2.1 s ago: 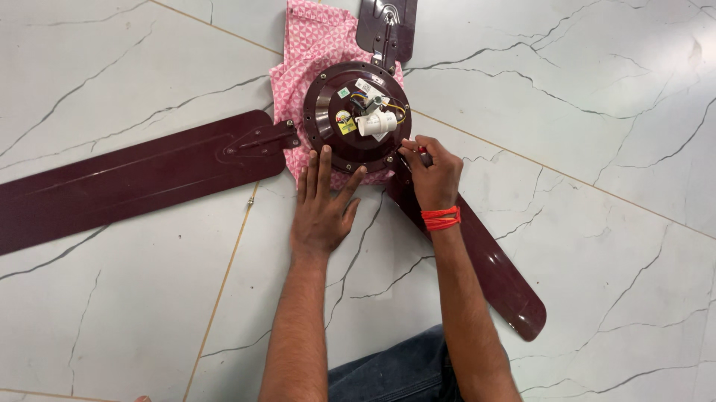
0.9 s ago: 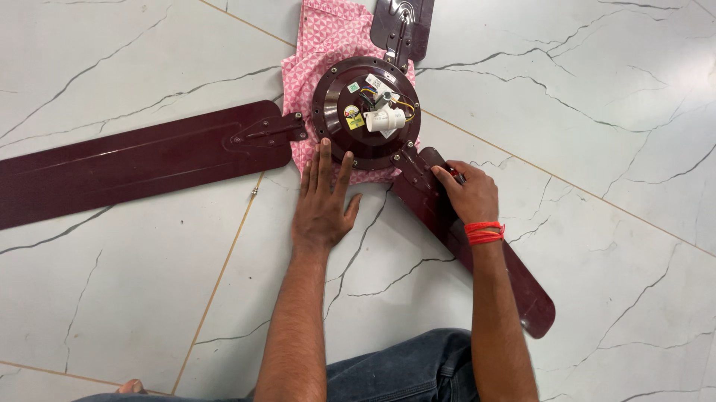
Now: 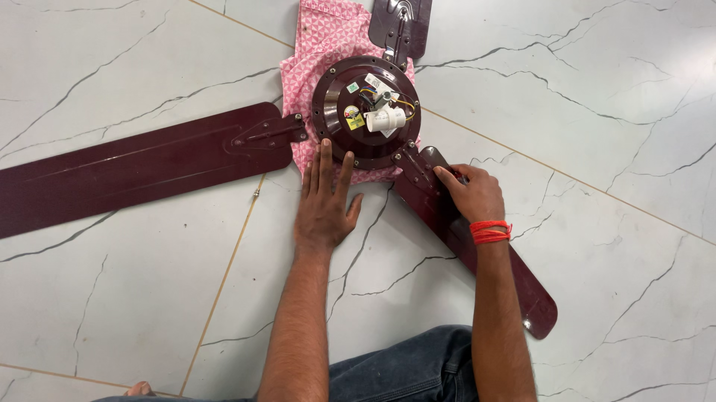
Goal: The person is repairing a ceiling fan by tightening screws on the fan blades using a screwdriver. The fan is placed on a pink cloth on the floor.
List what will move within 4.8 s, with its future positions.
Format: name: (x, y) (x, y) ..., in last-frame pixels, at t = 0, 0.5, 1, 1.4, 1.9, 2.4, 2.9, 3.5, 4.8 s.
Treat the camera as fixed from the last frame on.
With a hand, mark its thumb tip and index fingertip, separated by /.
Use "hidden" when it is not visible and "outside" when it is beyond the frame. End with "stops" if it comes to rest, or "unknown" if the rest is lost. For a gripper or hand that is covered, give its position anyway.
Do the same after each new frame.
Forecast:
screwdriver with red cap: (459, 176) (459, 160) (433, 146) (481, 128) (449, 139) stops
right hand: (437, 169)/(449, 173) (434, 154)/(446, 138) (410, 146)/(422, 134) (465, 129)/(467, 125) (446, 133)/(457, 131) (438, 134)/(469, 107) (433, 131)/(462, 110) (437, 131)/(467, 102) (433, 132)/(461, 111)

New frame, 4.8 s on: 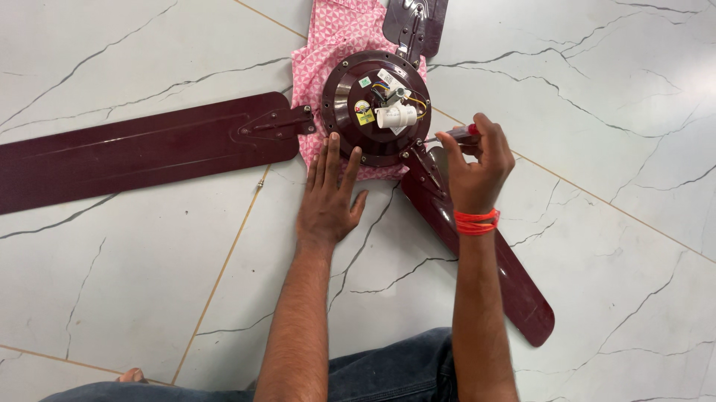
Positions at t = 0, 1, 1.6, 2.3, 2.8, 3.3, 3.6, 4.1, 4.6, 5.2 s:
screwdriver with red cap: (454, 134) (456, 134) (453, 133) (453, 131) (462, 137) (448, 140) (449, 142) (441, 152) (445, 144) (459, 148)
right hand: (441, 131)/(471, 111) (447, 132)/(482, 103) (438, 131)/(471, 110) (440, 133)/(475, 106) (443, 133)/(486, 117) (425, 142)/(462, 119) (425, 142)/(465, 118) (431, 150)/(451, 130) (431, 144)/(462, 115) (443, 144)/(488, 125)

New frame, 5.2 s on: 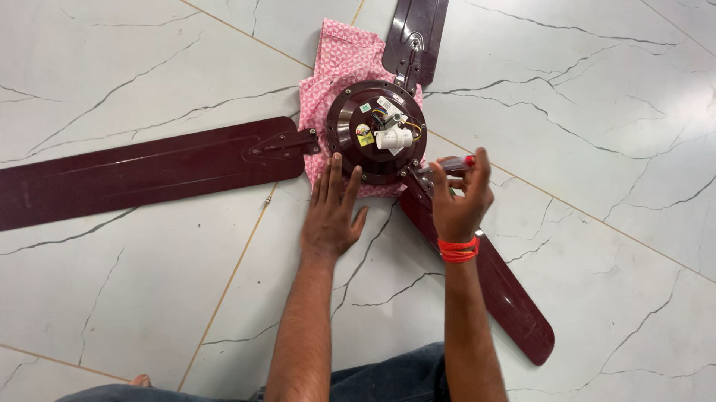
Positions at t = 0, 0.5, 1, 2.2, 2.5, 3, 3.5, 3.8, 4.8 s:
screwdriver with red cap: (450, 164) (420, 195) (373, 194) (383, 181) (384, 182) (375, 183) stops
maroon fan blade: (153, 172) (153, 172) (153, 172) (153, 172) (153, 172) (153, 172) (135, 168) stops
small silver screw: (267, 201) (267, 201) (267, 201) (284, 200) (286, 194) (289, 174) (311, 149) (315, 148) (323, 150)
left hand: (368, 209)/(357, 164) (369, 210)/(361, 165) (360, 205)/(362, 167) (285, 201)/(287, 186) (282, 201)/(289, 188) (292, 177)/(292, 166) (307, 147)/(309, 133) (310, 145)/(319, 134) (310, 139)/(325, 139)
right hand: (435, 162)/(476, 143) (406, 193)/(406, 203) (368, 198)/(373, 195) (374, 179)/(381, 195) (376, 179)/(383, 194) (366, 178)/(374, 195) stops

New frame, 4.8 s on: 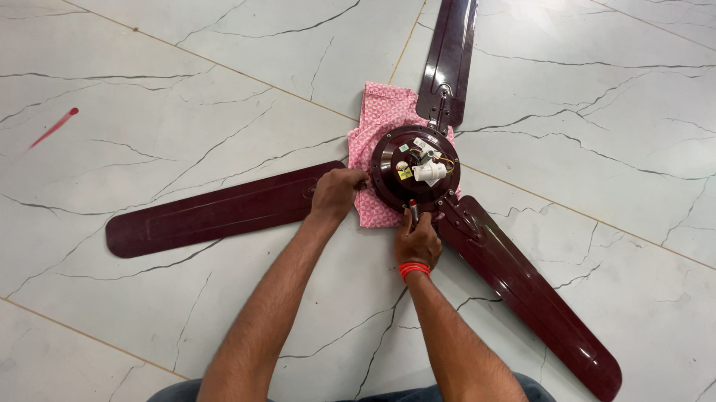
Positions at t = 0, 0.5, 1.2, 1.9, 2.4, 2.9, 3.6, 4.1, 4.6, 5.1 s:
maroon fan blade: (232, 209) (228, 208) (229, 209) (227, 209) (227, 211) (225, 211) (246, 198) stops
left hand: (356, 179)/(367, 177) (355, 184)/(362, 186) (359, 183)/(362, 185) (358, 198)/(351, 166) (344, 227)/(339, 159) (339, 219)/(354, 166) (354, 210)/(373, 163) (351, 213)/(372, 166) stops

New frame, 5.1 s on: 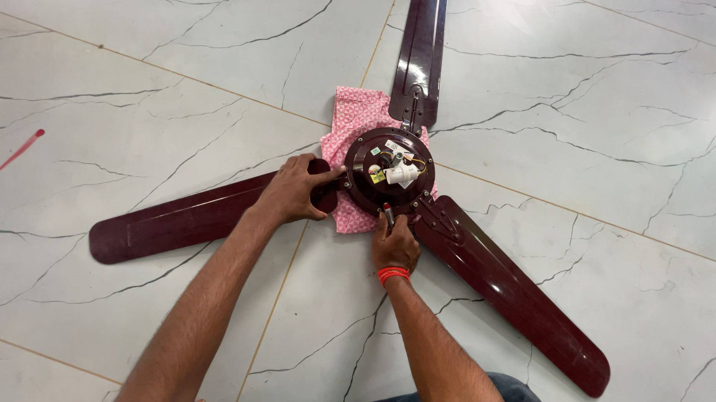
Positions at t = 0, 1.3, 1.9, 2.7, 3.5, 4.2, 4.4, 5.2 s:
left hand: (324, 220)/(343, 171) (336, 220)/(347, 167) (342, 209)/(349, 187) (340, 203)/(352, 187) (339, 206)/(352, 188) (338, 204)/(349, 184) (336, 201)/(349, 184) (336, 216)/(346, 184)

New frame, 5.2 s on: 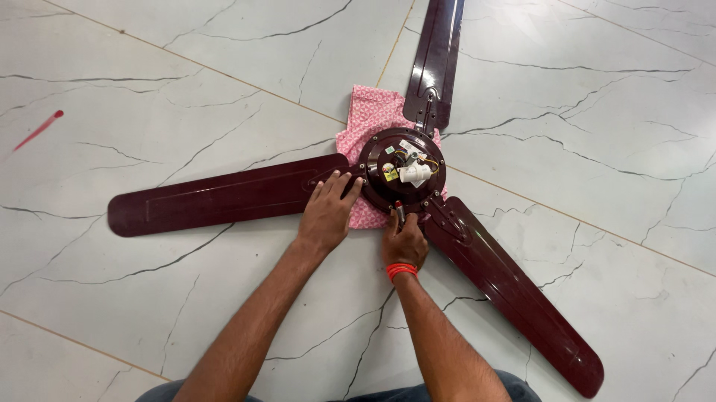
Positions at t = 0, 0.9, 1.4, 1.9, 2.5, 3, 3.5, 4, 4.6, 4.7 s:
screwdriver with red cap: (401, 213) (418, 186) (406, 156) (401, 158) (399, 162) stops
maroon fan blade: (233, 195) (227, 205) (244, 205) (240, 206) (239, 208) (243, 208) (240, 211) (222, 206) stops
left hand: (346, 210)/(358, 179) (345, 231)/(334, 186) (332, 227)/(319, 178) (336, 215)/(322, 188) (344, 216)/(343, 205) (311, 214)/(295, 200) (309, 215)/(296, 202) (308, 209)/(297, 195) stops
right hand: (393, 212)/(403, 225) (398, 185)/(406, 189) (389, 164)/(404, 145) (386, 170)/(400, 148) (385, 173)/(397, 149) (384, 174)/(397, 146) (386, 178)/(399, 140) (388, 177)/(403, 132) (386, 175)/(398, 148) (387, 173)/(399, 146)

